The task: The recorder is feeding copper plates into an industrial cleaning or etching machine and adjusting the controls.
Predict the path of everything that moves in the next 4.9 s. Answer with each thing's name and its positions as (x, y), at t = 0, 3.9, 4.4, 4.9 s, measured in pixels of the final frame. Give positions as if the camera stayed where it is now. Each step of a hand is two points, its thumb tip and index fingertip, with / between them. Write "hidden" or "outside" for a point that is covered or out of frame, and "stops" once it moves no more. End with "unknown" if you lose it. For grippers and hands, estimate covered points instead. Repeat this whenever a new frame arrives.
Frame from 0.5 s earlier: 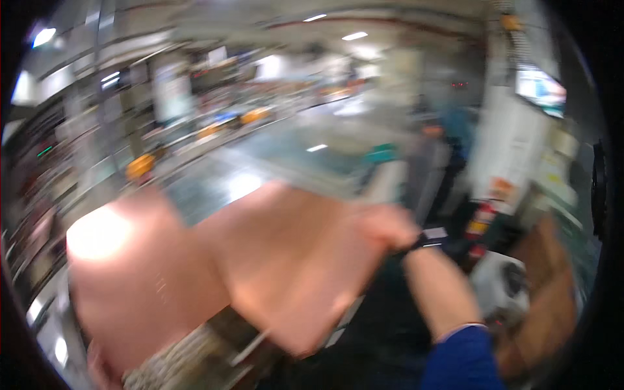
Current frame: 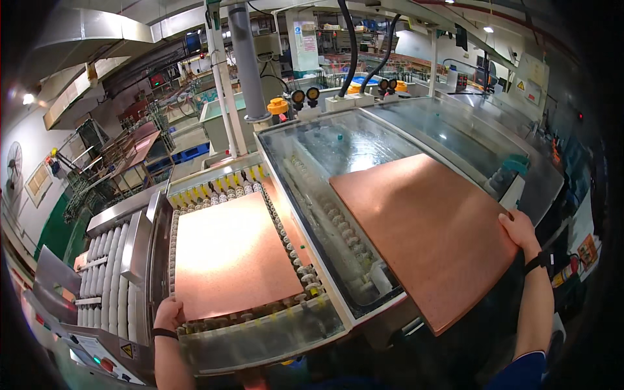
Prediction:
copper plate: (232, 255) hidden (285, 239) (285, 239)
copper plate: (429, 232) (432, 213) (414, 219) (427, 226)
left hand: (179, 303)/(183, 302) (324, 292)/(331, 294) (326, 308)/(319, 283) (335, 292)/(339, 280)
right hand: (503, 216)/(510, 218) (499, 233)/(496, 228) (495, 231)/(493, 230) (509, 223)/(511, 226)

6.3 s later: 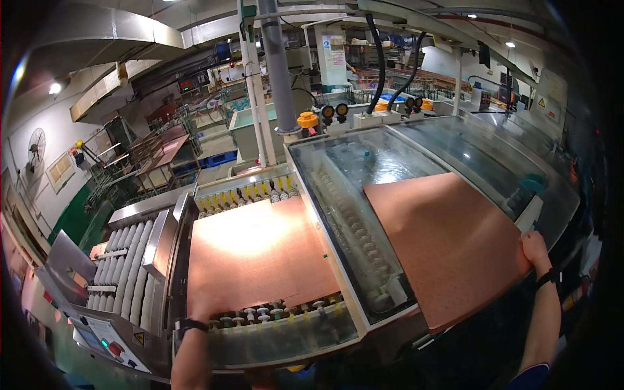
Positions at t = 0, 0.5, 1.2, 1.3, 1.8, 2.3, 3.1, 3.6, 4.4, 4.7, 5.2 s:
copper plate: (239, 258) (233, 255) (235, 252) (239, 250) (255, 252) (255, 252) (255, 252) (256, 247) (276, 247) stops
copper plate: (447, 244) (447, 244) (447, 244) (447, 244) (439, 244) (432, 245) (427, 239) (427, 235) (421, 240) (424, 240) (426, 240)
left hand: (228, 298)/(219, 292) (245, 304)/(231, 283) (245, 301)/(231, 279) (248, 299)/(234, 278) (408, 323)/(423, 295) (369, 307)/(373, 300) (369, 311)/(381, 296) (275, 290)/(264, 276) (326, 290)/(334, 286) (365, 301)/(369, 293) (359, 308)/(362, 299)
right hand: (524, 233)/(525, 239) (524, 233)/(525, 239) (524, 233)/(526, 238) (524, 235)/(527, 240) (515, 226)/(517, 230) stops

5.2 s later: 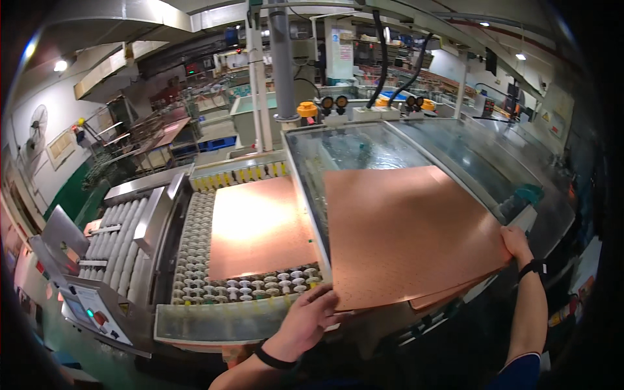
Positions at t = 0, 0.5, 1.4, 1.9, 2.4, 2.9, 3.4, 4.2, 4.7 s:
copper plate: (409, 234) (397, 221) (397, 221) (397, 221) (397, 221) (397, 221) (397, 221) (405, 235) (403, 233)
left hand: (334, 293)/(338, 285) (314, 332)/(321, 324) outside outside unknown
right hand: (500, 226)/(502, 233) (467, 320)/(467, 318) outside outside (389, 389)/(386, 387) (395, 366)/(396, 365) (518, 242)/(518, 238) (496, 227)/(500, 226) (494, 227)/(497, 227)

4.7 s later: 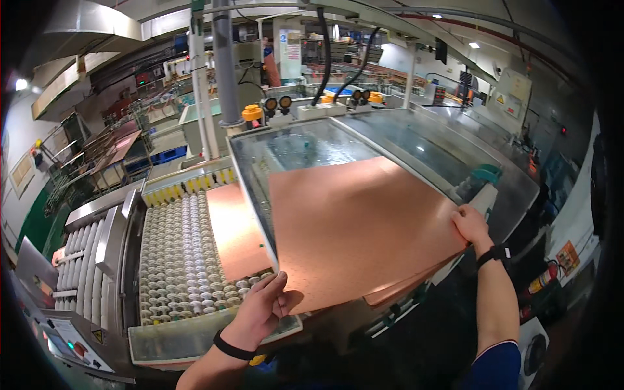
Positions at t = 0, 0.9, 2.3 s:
copper plate: (359, 229) (183, 233) (197, 255)
copper plate: (400, 291) (400, 291) (368, 220)
left hand: (280, 275)/(287, 280) (130, 285)/(135, 279) (248, 279)/(251, 271)
right hand: (455, 213)/(459, 213) (458, 213)/(462, 212) (436, 223)/(448, 221)

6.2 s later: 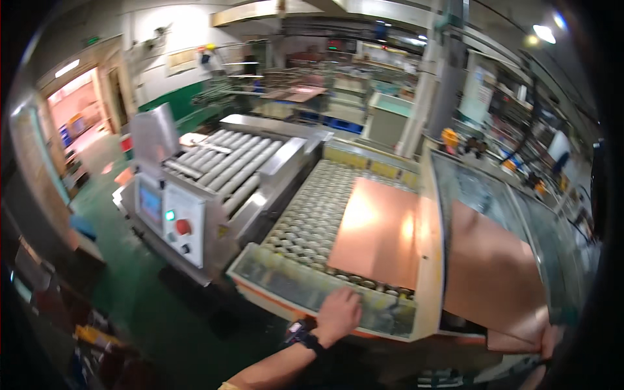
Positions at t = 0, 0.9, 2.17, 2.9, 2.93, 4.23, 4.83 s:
copper plate: (495, 273) (488, 285) (518, 285) (443, 233) (432, 229) (344, 212) (363, 215)
left hand: (360, 305)/(358, 299) (339, 273)/(339, 256) (436, 293)/(439, 290) (358, 240)/(363, 234) (349, 236)/(353, 230) (293, 232)/(289, 227) (342, 259)/(335, 248)
right hand: (553, 327)/(552, 327) (544, 328)/(542, 335) (544, 329)/(540, 335) (544, 332)/(541, 336) (545, 333)/(541, 338) (545, 334)/(542, 341) (544, 332)/(545, 330)

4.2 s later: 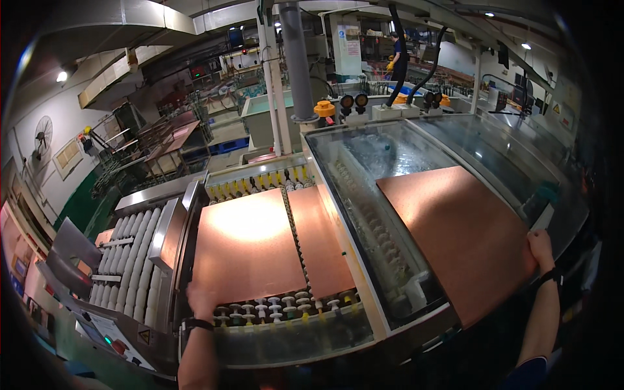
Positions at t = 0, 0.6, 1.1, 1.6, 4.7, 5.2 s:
copper plate: (246, 246) (257, 244) (273, 248) stops
copper plate: (458, 239) (458, 239) (448, 233) (445, 239) hidden (428, 226)
left hand: (215, 289)/(208, 286) (269, 292)/(257, 283) (368, 283)/(370, 277) (374, 307)/(373, 301) (344, 355)/(353, 352) (329, 324)/(343, 324)
right hand: (531, 233)/(533, 239) (530, 233)/(529, 230) (514, 237)/(520, 238) (520, 230)/(525, 236) unknown

